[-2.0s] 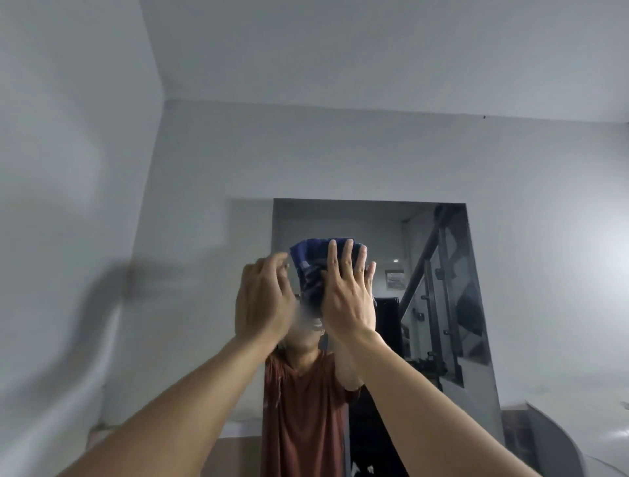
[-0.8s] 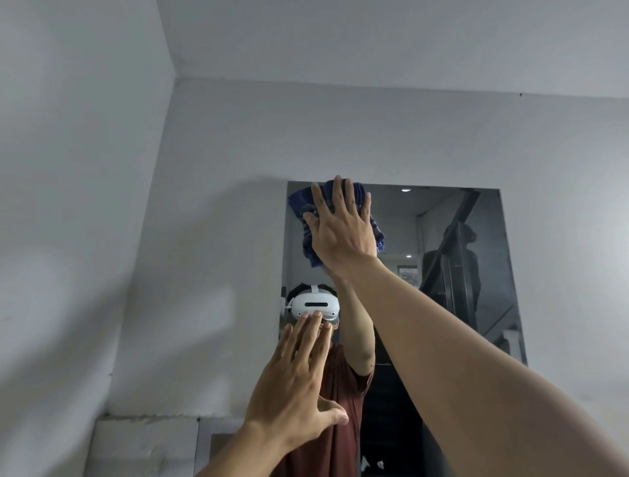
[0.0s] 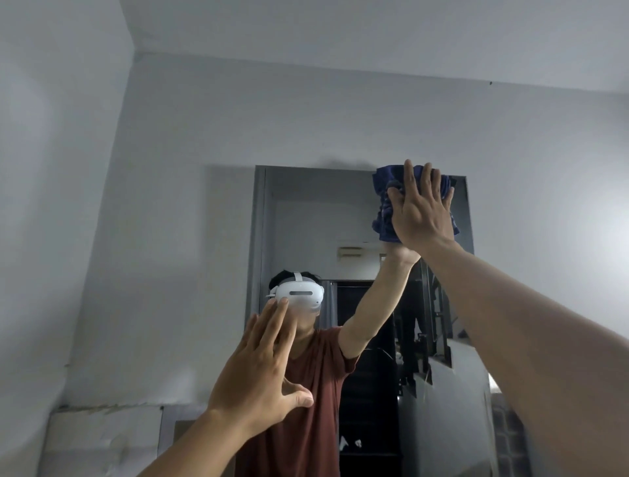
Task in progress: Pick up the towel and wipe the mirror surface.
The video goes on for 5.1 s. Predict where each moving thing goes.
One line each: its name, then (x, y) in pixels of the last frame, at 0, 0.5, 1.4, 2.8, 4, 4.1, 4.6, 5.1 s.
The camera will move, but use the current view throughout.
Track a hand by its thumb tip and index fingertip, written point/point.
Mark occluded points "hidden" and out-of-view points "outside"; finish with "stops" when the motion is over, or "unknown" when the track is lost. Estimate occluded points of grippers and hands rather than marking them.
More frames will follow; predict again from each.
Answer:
dark blue plaid towel: (415, 204) (448, 228) (354, 245) (366, 300) (434, 356) (418, 354) (326, 340) (306, 377)
left hand: (320, 400)/(292, 309) (317, 402)/(293, 308) (310, 410)/(289, 330) (295, 453)/(300, 377) outside/(287, 429) outside/(284, 430) outside/(276, 462) outside/(279, 454)
right hand: (397, 187)/(412, 161) (434, 212)/(449, 188) (330, 231)/(345, 202) (342, 299)/(345, 263) (413, 344)/(430, 311) (393, 344)/(410, 311) (296, 340)/(307, 300) (283, 388)/(269, 351)

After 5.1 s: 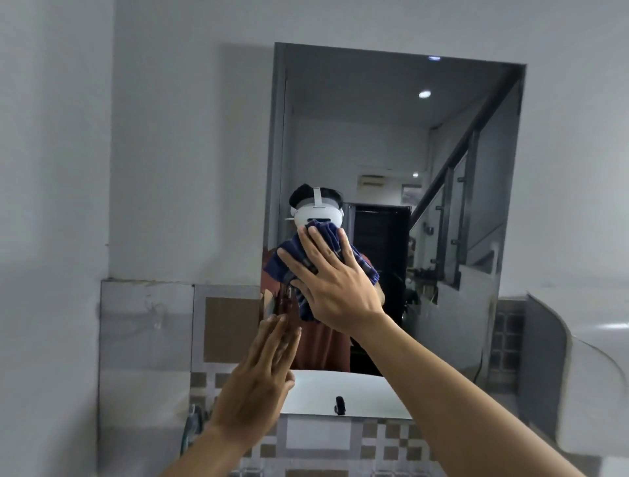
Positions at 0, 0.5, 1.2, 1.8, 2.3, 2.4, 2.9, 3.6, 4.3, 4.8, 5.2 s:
dark blue plaid towel: (321, 269) (371, 285) (459, 281) (453, 331) (367, 320) (353, 317) (310, 348) (428, 348) (434, 401) (358, 393) (296, 392)
left hand: (292, 389)/(295, 329) (294, 315)/(297, 285) (311, 275)/(320, 228) (307, 256)/(313, 203) (302, 248)/(312, 205) (302, 247)/(311, 203) (302, 259)/(308, 217) (308, 282)/(313, 235) (309, 293)/(313, 251) stops
right hand: (299, 277)/(287, 245) (348, 290)/(345, 254) (448, 269)/(460, 240) (439, 321)/(459, 292) (341, 316)/(356, 284) (328, 313)/(340, 280) (290, 360)/(282, 323) (408, 343)/(419, 309) (414, 397)/(434, 364) (334, 403)/(336, 364) (278, 416)/(265, 371)

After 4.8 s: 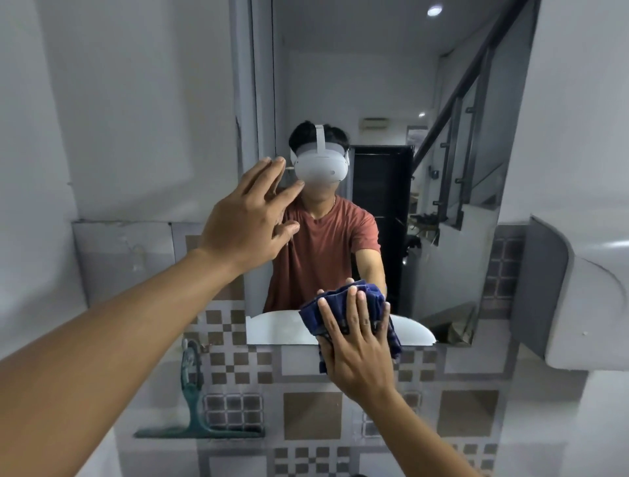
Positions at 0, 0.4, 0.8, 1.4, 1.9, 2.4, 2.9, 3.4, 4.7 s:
dark blue plaid towel: (350, 324) (289, 325) (274, 336) (202, 381) (142, 354) (98, 246) (122, 260) (125, 266) (131, 267)
left hand: (293, 225)/(295, 179) (292, 225)/(293, 182) (291, 224)/(295, 184) (145, 313)/(159, 282) (125, 308)/(110, 314) (89, 194)/(76, 190) (101, 215)/(113, 220) (109, 246)/(116, 221) (111, 259)/(109, 224)
right hand: (326, 333)/(328, 297) (272, 347)/(255, 306) (257, 362)/(236, 328) (203, 340)/(187, 342) (181, 312)/(150, 303) (131, 231)/(113, 192) (146, 240)/(136, 216) (133, 256)/(139, 243) (158, 263)/(127, 226)

